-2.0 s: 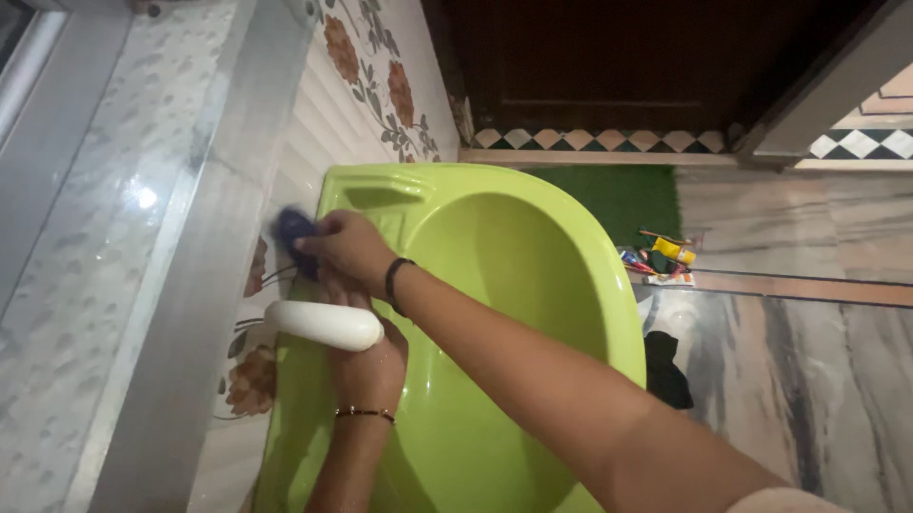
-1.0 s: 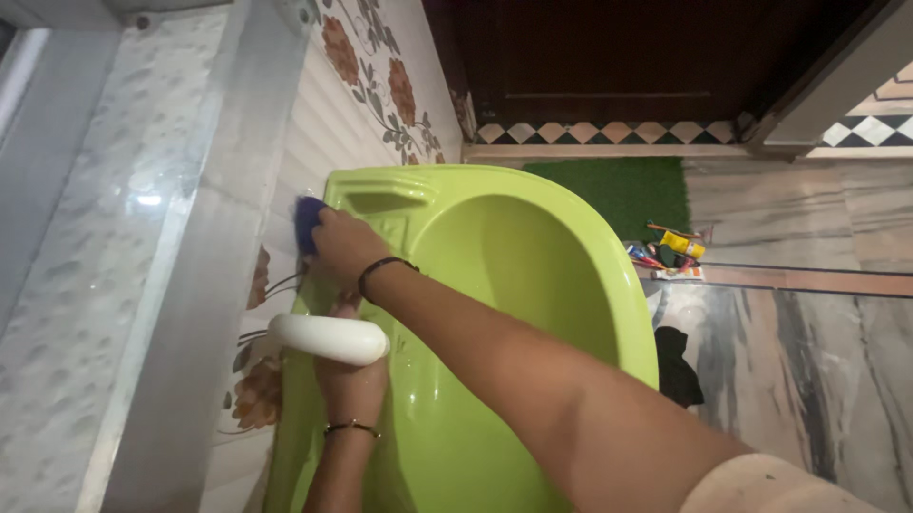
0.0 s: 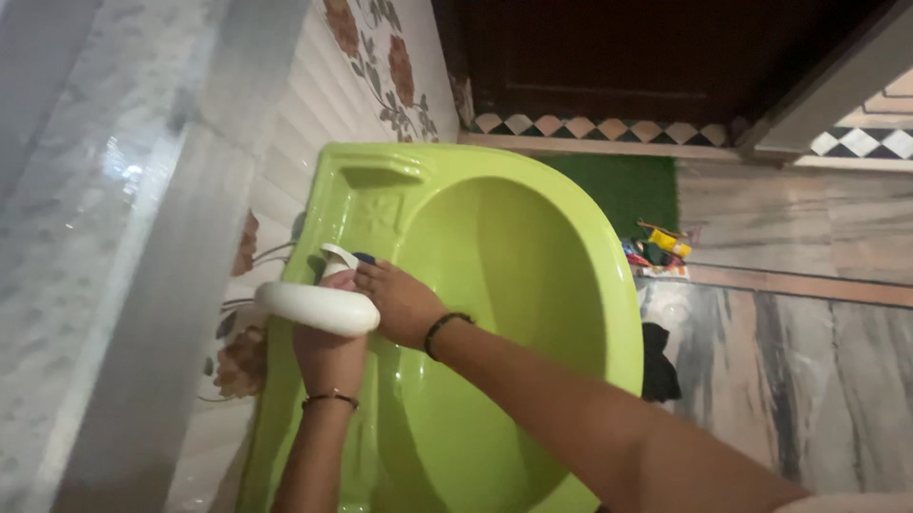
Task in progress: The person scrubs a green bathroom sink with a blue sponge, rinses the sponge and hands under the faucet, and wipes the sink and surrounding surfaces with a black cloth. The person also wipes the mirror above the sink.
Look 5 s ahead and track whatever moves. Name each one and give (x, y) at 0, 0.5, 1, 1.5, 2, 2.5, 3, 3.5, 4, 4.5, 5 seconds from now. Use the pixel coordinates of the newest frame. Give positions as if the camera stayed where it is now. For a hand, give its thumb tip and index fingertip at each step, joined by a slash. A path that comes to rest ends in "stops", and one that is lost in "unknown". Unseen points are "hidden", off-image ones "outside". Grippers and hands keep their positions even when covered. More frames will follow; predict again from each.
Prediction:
blue round sponge: (365, 259) (407, 323) (400, 318) (418, 404) (440, 487) (560, 484) (617, 344) (577, 235) (532, 204) (428, 200) (406, 206)
left hand: (361, 298)/(353, 275) (368, 299)/(386, 305) (368, 342)/(386, 350) (401, 438)/(403, 421) outside/(405, 471) (571, 508)/(529, 475) (648, 407)/(595, 369) (648, 339)/(624, 292) (590, 273)/(584, 229) (426, 275)/(414, 225) (417, 276)/(387, 232)
right hand: (365, 311)/(353, 290) (396, 339)/(401, 344) (402, 346)/(409, 346) (406, 438)/(416, 441) outside outside/(561, 482) (635, 384)/(613, 358) (590, 267)/(591, 260) (558, 227)/(540, 226) (460, 229)/(425, 200) (412, 240)/(404, 205)

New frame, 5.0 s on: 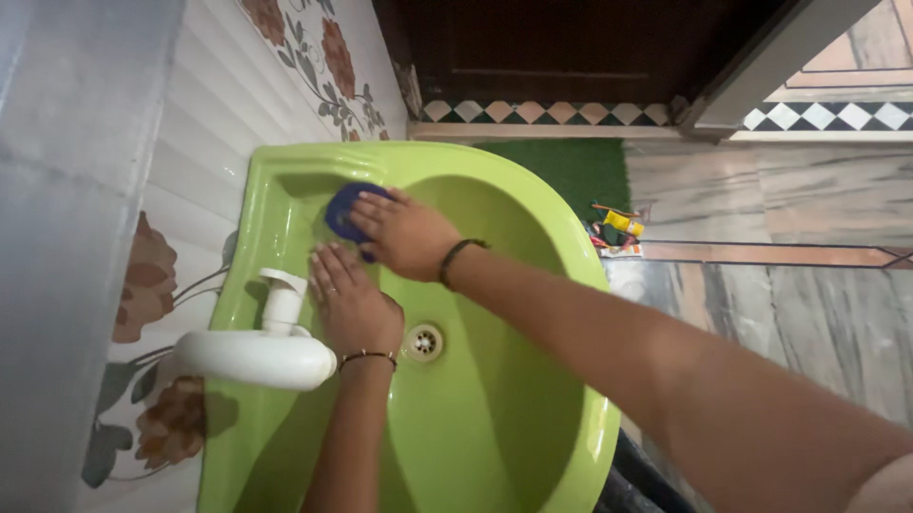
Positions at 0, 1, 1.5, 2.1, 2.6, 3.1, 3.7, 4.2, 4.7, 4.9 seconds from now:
blue round sponge: (355, 212) (311, 158) (381, 160) (405, 236) (545, 219) (661, 201) (493, 264) (331, 357) (327, 382) (305, 429)
left hand: (373, 290)/(335, 243) (381, 247)/(352, 205) (366, 255)/(365, 202) (433, 267)/(418, 258) (603, 285)/(603, 258) (748, 298)/(734, 250) (553, 373)/(543, 349) (338, 445)/(315, 425) (335, 425)/(275, 401) (357, 380)/(335, 371)
right hand: (365, 251)/(353, 211) (310, 187)/(315, 157) (385, 192)/(376, 151) (435, 274)/(436, 244) (608, 284)/(613, 241) (731, 251)/(732, 228) (573, 348)/(570, 331) (330, 417)/(314, 397) (344, 364)/(352, 359) (383, 291)/(363, 271)

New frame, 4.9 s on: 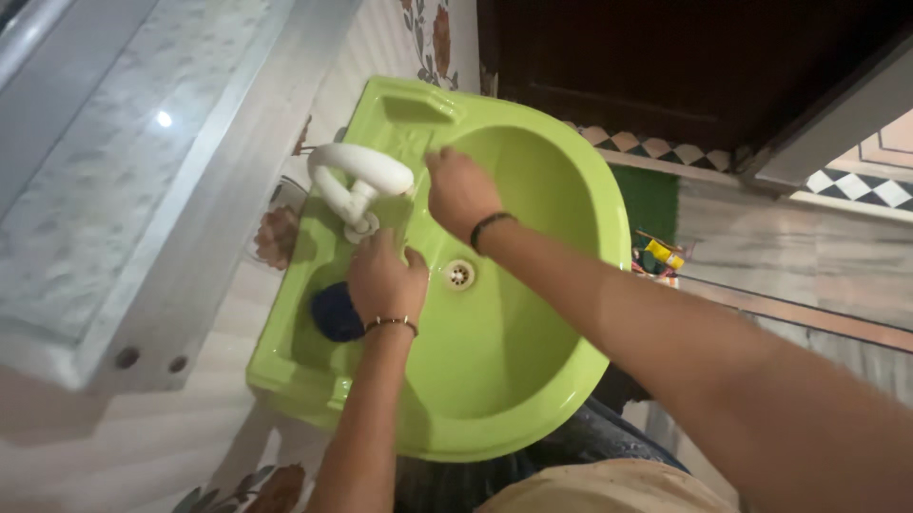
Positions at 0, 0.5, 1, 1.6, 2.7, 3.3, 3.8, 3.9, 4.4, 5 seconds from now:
white faucet handle: (377, 162) (377, 162) (377, 162) (377, 162) (377, 162) (377, 162) (374, 155) (374, 154) (370, 147) (360, 141)
left hand: (406, 251)/(389, 242) (425, 207)/(417, 209) (408, 187)/(414, 191) (412, 170)/(411, 184) (384, 167)/(403, 158) (405, 192)/(399, 192) (380, 170)/(396, 179) (381, 169)/(398, 179) (404, 181)/(407, 188) (456, 178)/(455, 193)
right hand: (442, 191)/(430, 175) (395, 191)/(368, 159) (421, 197)/(402, 174) (429, 191)/(405, 199) (396, 168)/(380, 166) (394, 160)/(395, 159) (386, 191)/(381, 173) (384, 186)/(383, 176) (366, 149)/(346, 147) (453, 198)/(431, 214)

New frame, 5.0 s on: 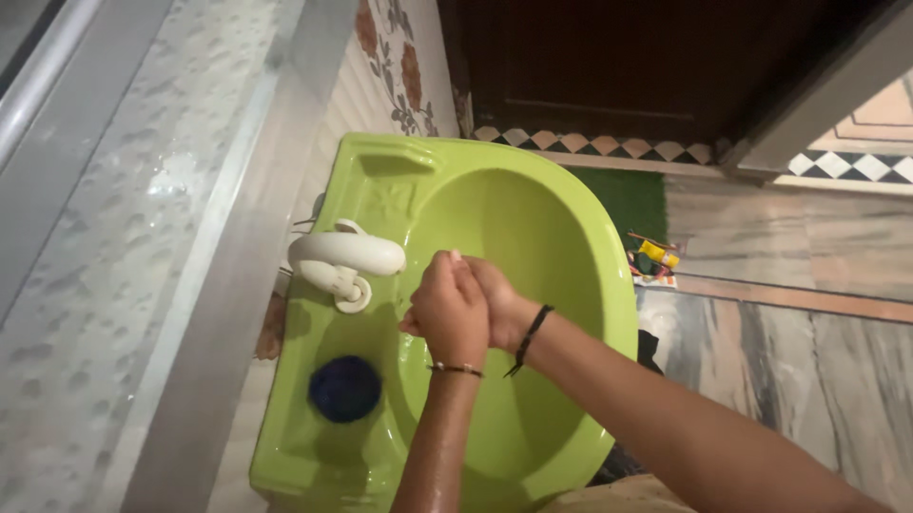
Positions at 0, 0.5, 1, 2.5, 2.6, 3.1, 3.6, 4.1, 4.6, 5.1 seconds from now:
left hand: (459, 250)/(459, 263) (484, 323)/(492, 321) (549, 434)/(567, 425) (382, 258)/(389, 257) (387, 252)/(394, 252) (397, 226)/(417, 244) (404, 219)/(404, 233) (390, 224)/(411, 222) (402, 219)/(402, 223) (375, 240)/(394, 224)
right hand: (457, 262)/(436, 286) (485, 303)/(487, 342) (544, 392)/(562, 410) (373, 261)/(347, 222) (399, 265)/(386, 242) (416, 221)/(428, 248) (417, 234)/(389, 245) (390, 231)/(385, 223) (389, 244)/(376, 246) (405, 238)/(388, 236)

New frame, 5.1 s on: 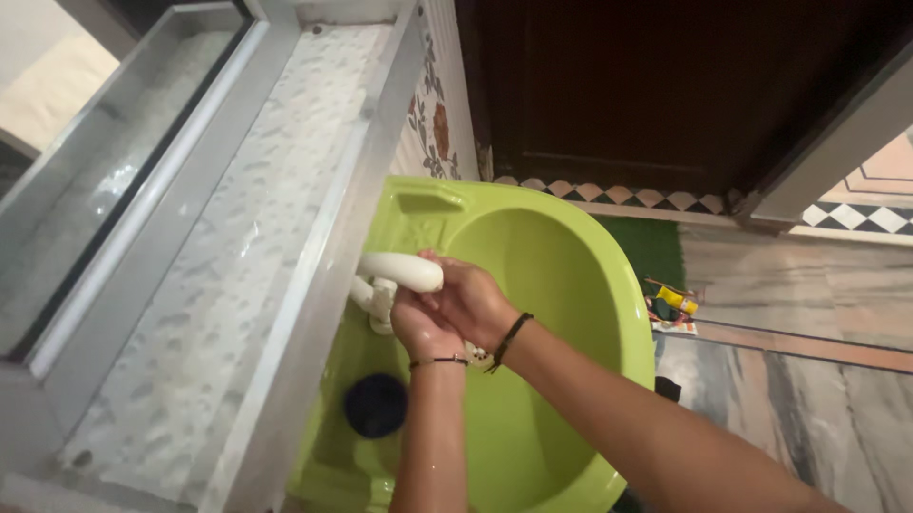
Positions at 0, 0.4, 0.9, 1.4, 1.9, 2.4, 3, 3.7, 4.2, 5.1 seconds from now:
left hand: (407, 267)/(425, 254) (406, 285)/(421, 271) (419, 380)/(437, 339) (536, 370)/(559, 383) (481, 302)/(499, 298) (410, 288)/(412, 282) (413, 299)/(422, 300) (492, 345)/(494, 333) (587, 392)/(570, 300) (884, 342)/(900, 272)
right hand: (435, 266)/(420, 264) (430, 271)/(419, 278) (427, 374)/(434, 396) (553, 426)/(555, 446) (523, 299)/(510, 299) (411, 302)/(388, 270) (386, 268)/(371, 267) (505, 342)/(500, 333) (601, 420)/(577, 324) (880, 353)/outside

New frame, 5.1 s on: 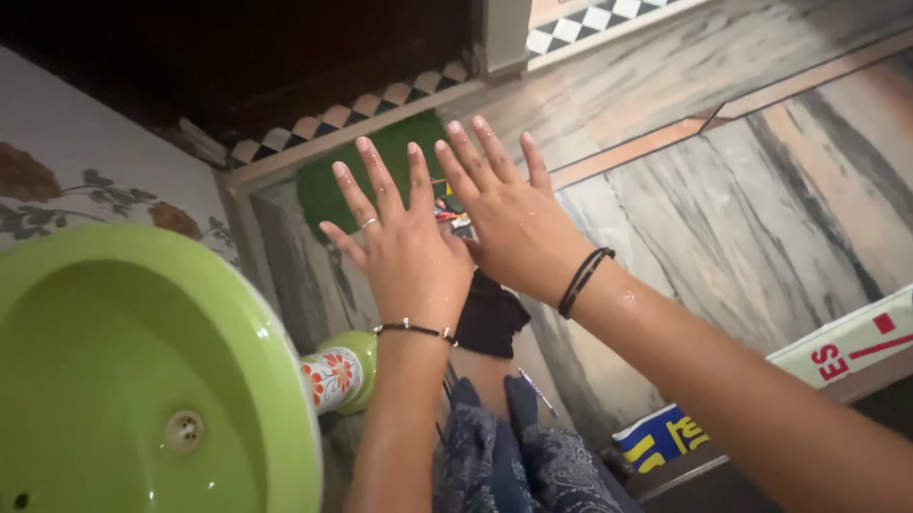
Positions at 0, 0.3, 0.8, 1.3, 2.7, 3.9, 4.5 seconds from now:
black cloth: (492, 316) (492, 316) (492, 316) (492, 316) (473, 307) (638, 248) hidden
left hand: (444, 228)/(414, 144) (463, 210)/(436, 142) (433, 246)/(418, 198) (440, 296)/(429, 257) (471, 289)/(463, 234) (659, 122)/(602, 114) unknown
right hand: (452, 237)/(447, 148) (462, 214)/(462, 143) (451, 245)/(448, 178) (458, 300)/(445, 253) (472, 289)/(474, 282) (742, 116)/(781, 43) unknown

